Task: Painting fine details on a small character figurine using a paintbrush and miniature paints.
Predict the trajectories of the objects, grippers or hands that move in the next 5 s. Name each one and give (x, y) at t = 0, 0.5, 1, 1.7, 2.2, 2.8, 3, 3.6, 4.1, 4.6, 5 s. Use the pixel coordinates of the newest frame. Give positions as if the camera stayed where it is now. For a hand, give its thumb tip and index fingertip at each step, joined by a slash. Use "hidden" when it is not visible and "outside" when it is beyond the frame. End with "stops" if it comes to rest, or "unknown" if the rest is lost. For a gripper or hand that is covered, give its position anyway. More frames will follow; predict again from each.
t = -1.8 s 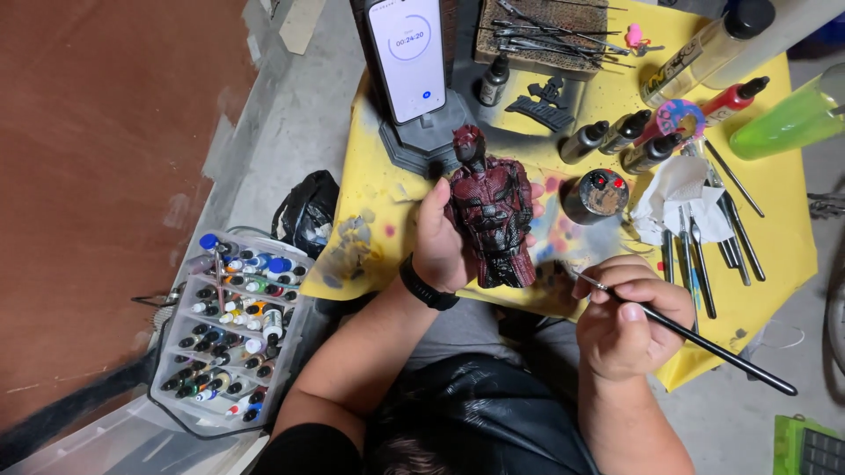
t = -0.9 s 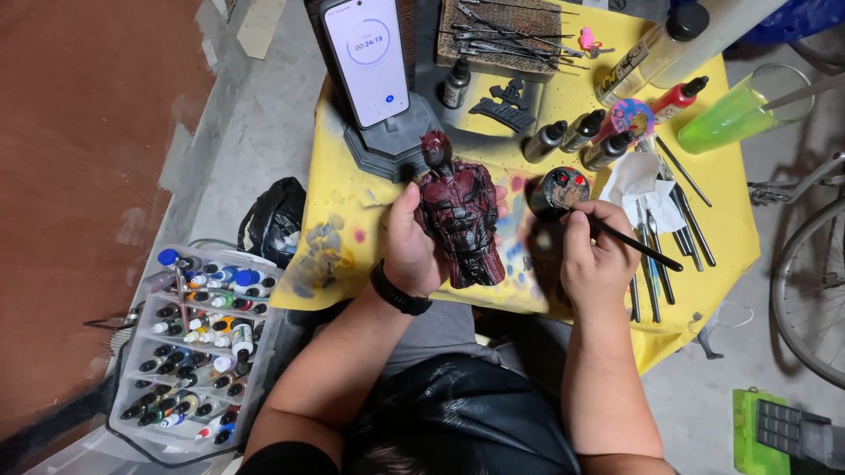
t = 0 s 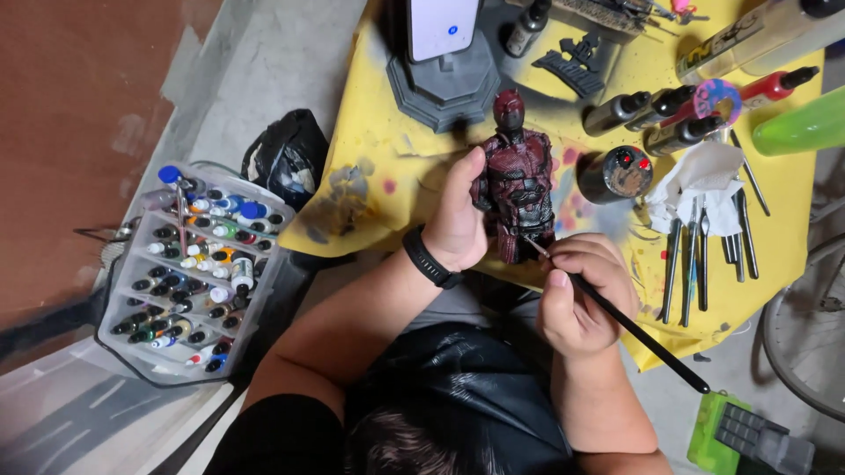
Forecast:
long black fine-tipped paintbrush: (617, 314) (607, 309) (604, 307) (602, 307) (600, 306) (605, 306) stops

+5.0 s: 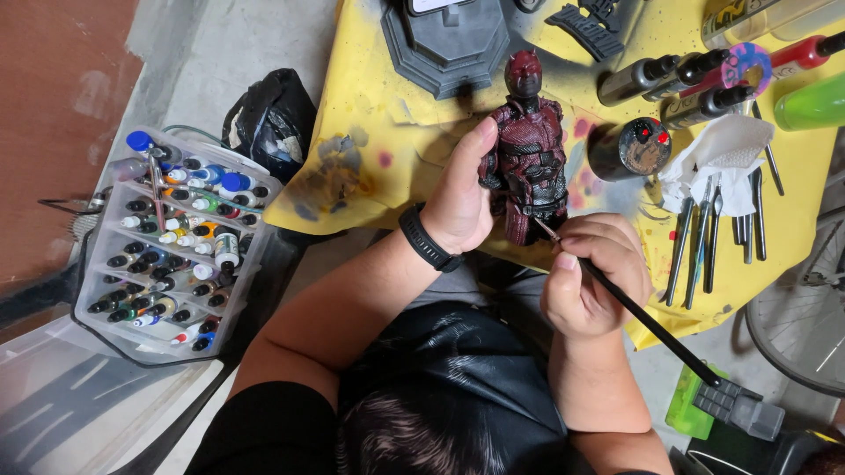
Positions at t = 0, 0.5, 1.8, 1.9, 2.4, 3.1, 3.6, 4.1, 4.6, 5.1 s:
red and black character figurine: (529, 152) (530, 151) (528, 152) (526, 155) (524, 165) (531, 170) (526, 158) (526, 147) stops
long black fine-tipped paintbrush: (625, 300) (623, 298) (667, 304) (663, 306) (674, 306) (672, 302) (653, 308) (640, 299) (628, 295) (627, 295)
left hand: (493, 125)/(522, 114) (495, 124)/(525, 114) (489, 115)/(540, 111) (483, 118)/(544, 113) (478, 137)/(534, 113) (489, 149)/(527, 109) (483, 130)/(528, 108) (480, 122)/(513, 107) stops
right hand: (563, 247)/(566, 246) (561, 246)/(563, 243) (611, 250)/(609, 247) (606, 251)/(606, 248) (614, 266)/(608, 262) (612, 269)/(609, 265) (597, 263)/(597, 258) (583, 246)/(584, 245) (572, 242)/(575, 238) (570, 242)/(572, 238)

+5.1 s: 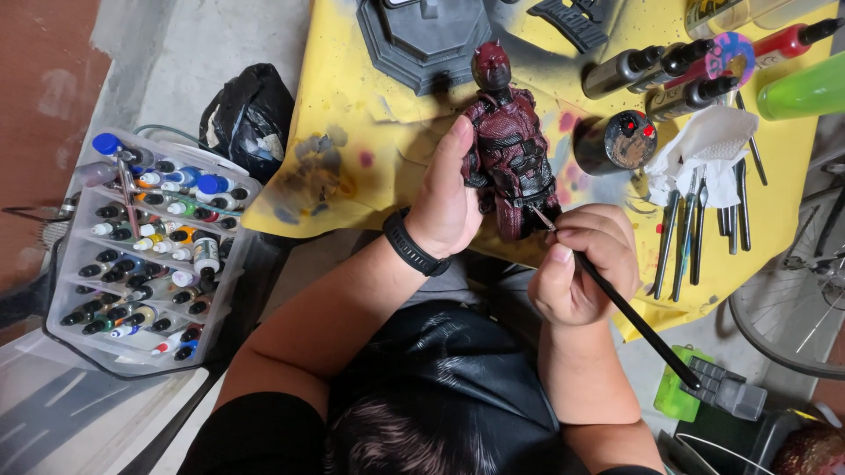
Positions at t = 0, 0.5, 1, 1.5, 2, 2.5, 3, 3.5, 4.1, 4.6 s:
long black fine-tipped paintbrush: (615, 297) (613, 296) (613, 297) (611, 296) (612, 297) (613, 296) (612, 297) (609, 296) (618, 298) (654, 298)
left hand: (463, 119)/(498, 105) (462, 119)/(497, 104) (463, 119)/(498, 105) (463, 119)/(498, 102) (463, 118)/(496, 104) (461, 119)/(495, 103) (462, 120)/(497, 103) (465, 118)/(497, 101) (462, 118)/(498, 103) (450, 120)/(525, 109)
right hand: (556, 244)/(558, 239) (554, 243)/(558, 237) (556, 243)/(558, 238) (554, 241)/(557, 236) (555, 242)/(558, 237) (556, 243)/(558, 237) (555, 242)/(557, 237) (553, 243)/(556, 238) (560, 245)/(563, 241) (587, 248)/(585, 243)

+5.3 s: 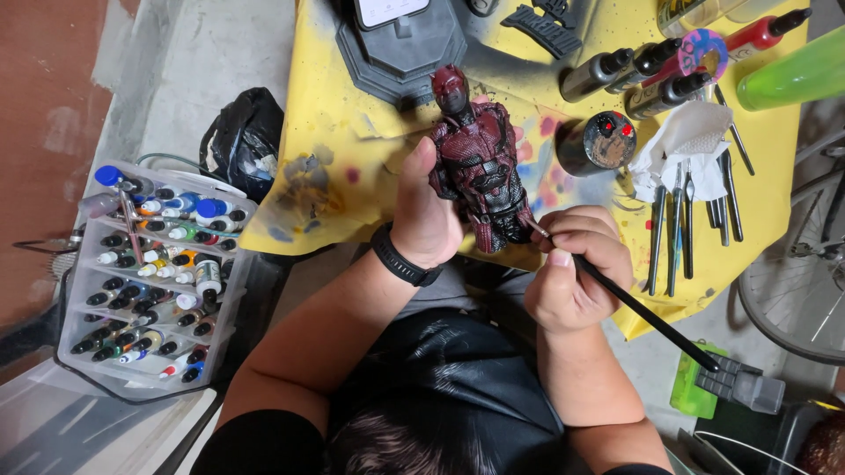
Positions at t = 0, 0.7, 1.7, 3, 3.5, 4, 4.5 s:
red and black character figurine: (478, 161) (478, 160) (478, 160) (482, 165) (499, 172) (506, 149) (507, 155)
long black fine-tipped paintbrush: (622, 294) (622, 295) (622, 294) (653, 294) (714, 250) (717, 194) (697, 185)
left hand: (425, 134)/(494, 118) (427, 132)/(496, 114) (426, 133)/(495, 117) (433, 145)/(494, 115) (460, 150)/(483, 101) (472, 118)/(496, 75) (480, 130)/(498, 89)
right hand: (555, 246)/(557, 242) (555, 245)/(556, 243) (555, 245)/(556, 244) (605, 260)/(605, 251) (681, 213)/(678, 210) (660, 164)/(660, 159) (642, 154)/(643, 152)

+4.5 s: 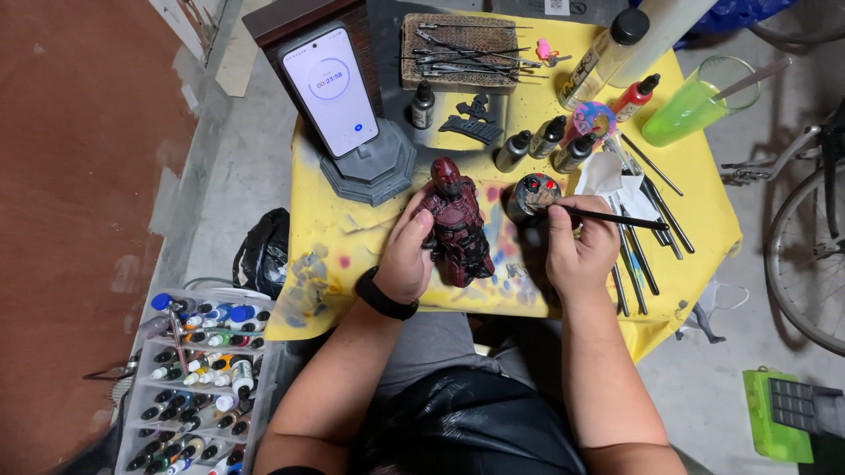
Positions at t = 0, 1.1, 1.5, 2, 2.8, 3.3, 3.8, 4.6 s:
red and black character figurine: (456, 224) (451, 253) stops
long black fine-tipped paintbrush: (605, 216) (568, 313) (553, 321) stops
left hand: (428, 211)/(437, 179) (401, 239)/(449, 200) (407, 249)/(439, 207) (402, 248)/(446, 203) stops
right hand: (555, 202)/(558, 201) (513, 288)/(513, 282) (499, 290)/(501, 286) stops

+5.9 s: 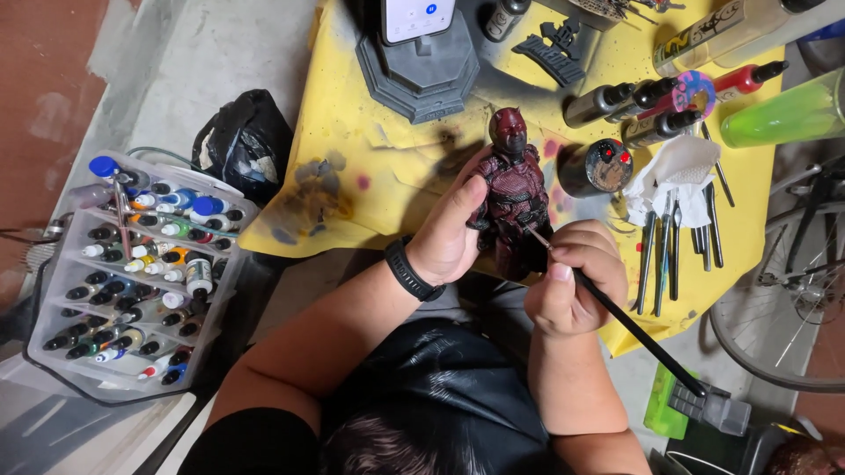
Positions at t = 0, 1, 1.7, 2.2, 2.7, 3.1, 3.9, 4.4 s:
red and black character figurine: (514, 193) (514, 190) (515, 190) (514, 191) (515, 190) (515, 190) (514, 191) (502, 218)
long black fine-tipped paintbrush: (614, 310) (607, 308) (608, 310) (607, 310) (607, 311) (606, 311) (624, 314) (639, 333)
left hand: (481, 184)/(502, 143) (481, 180)/(500, 141) (481, 180)/(501, 141) (481, 181)/(500, 142) (482, 180)/(502, 141) (482, 181)/(501, 141) (481, 179)/(503, 140) (452, 182)/(530, 154)
right hand: (557, 262)/(556, 255) (549, 260)/(548, 251) (550, 259)/(549, 250) (549, 261)/(549, 252) (550, 259)/(549, 250) (550, 259)/(549, 250) (562, 269)/(560, 260) (583, 292)/(577, 287)

